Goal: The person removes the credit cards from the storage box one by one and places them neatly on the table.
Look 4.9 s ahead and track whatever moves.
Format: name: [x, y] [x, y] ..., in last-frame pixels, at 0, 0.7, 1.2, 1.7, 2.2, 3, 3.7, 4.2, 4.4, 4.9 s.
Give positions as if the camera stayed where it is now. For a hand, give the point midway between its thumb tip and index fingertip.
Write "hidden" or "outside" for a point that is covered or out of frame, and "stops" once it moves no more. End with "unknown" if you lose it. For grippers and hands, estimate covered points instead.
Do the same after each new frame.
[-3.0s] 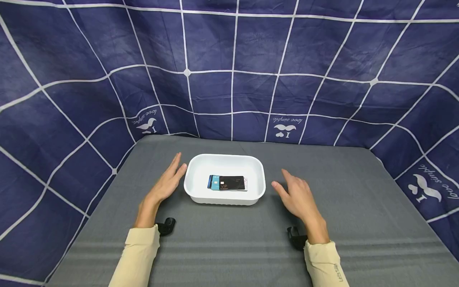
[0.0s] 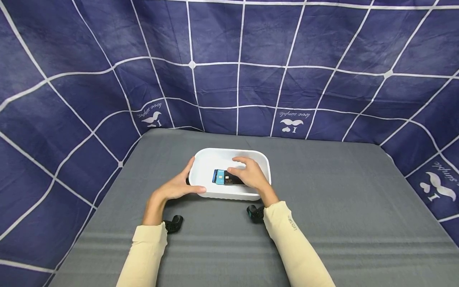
black VIP credit card: [234, 179] [235, 178] [235, 175] [235, 177] [235, 176] [234, 169] [234, 163] [234, 165] stops
right hand: [227, 165] [225, 171] [225, 176] [227, 179] [228, 178] [226, 170] [228, 163] [226, 166] stops

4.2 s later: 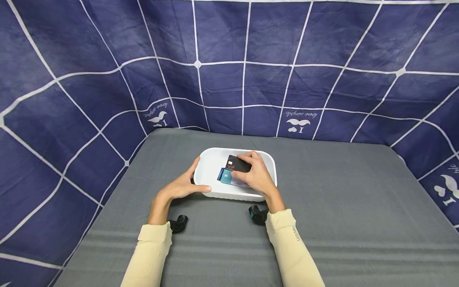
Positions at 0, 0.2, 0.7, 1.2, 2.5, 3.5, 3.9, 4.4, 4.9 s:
black VIP credit card: [239, 165] [239, 165] [238, 168] [244, 172] [294, 172] [289, 180] stops
right hand: [231, 166] [231, 166] [231, 169] [238, 172] [287, 174] [282, 181] stops

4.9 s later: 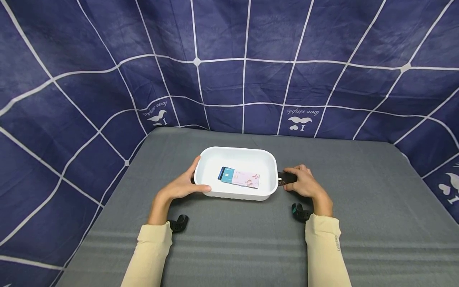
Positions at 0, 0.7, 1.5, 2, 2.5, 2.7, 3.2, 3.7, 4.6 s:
pink floral credit card: [246, 179] [246, 179] [246, 179] [246, 179] [238, 176] [237, 176] [238, 178] [237, 179] [235, 173]
right hand: [284, 179] [272, 156] [233, 164] [231, 169] [232, 175] [232, 177] [234, 182] [235, 184] [231, 174]

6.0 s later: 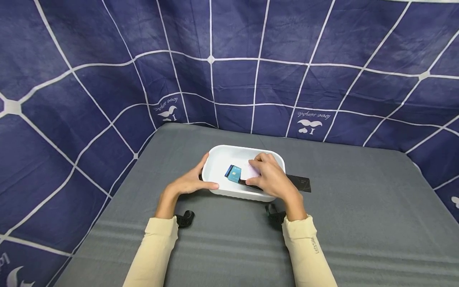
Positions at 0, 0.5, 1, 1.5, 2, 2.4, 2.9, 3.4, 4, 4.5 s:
pink floral credit card: [251, 171] [257, 172] [263, 176] [285, 174] [289, 174] [291, 174] [307, 175] [313, 176] [320, 183] [323, 186]
right hand: [245, 173] [250, 174] [258, 177] [279, 176] [283, 177] [284, 177] [300, 177] [307, 177] [314, 186] [318, 189]

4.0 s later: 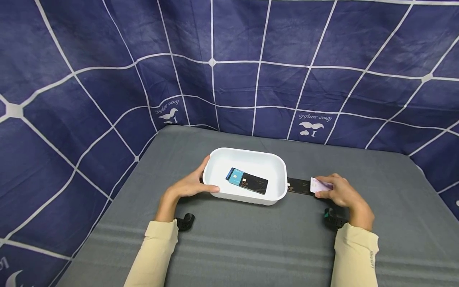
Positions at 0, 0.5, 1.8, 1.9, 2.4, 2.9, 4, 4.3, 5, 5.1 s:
right hand: [316, 189] [320, 192] [319, 192] [319, 192] [319, 191] [319, 192] [318, 191] [317, 189] [309, 160] [306, 159]

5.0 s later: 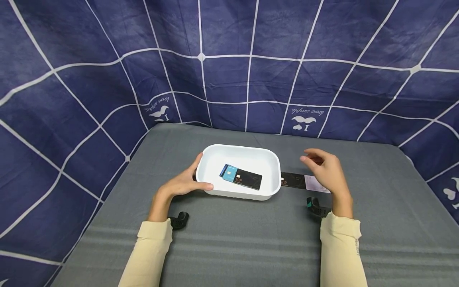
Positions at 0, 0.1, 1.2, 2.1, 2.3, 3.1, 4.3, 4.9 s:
black VIP credit card: [247, 179] [247, 179] [247, 179] [244, 176] [244, 177] [243, 175] [240, 173] [239, 173]
right hand: [303, 155] [299, 154] [235, 171] [236, 176] [238, 176] [236, 176] [234, 175] [233, 174]

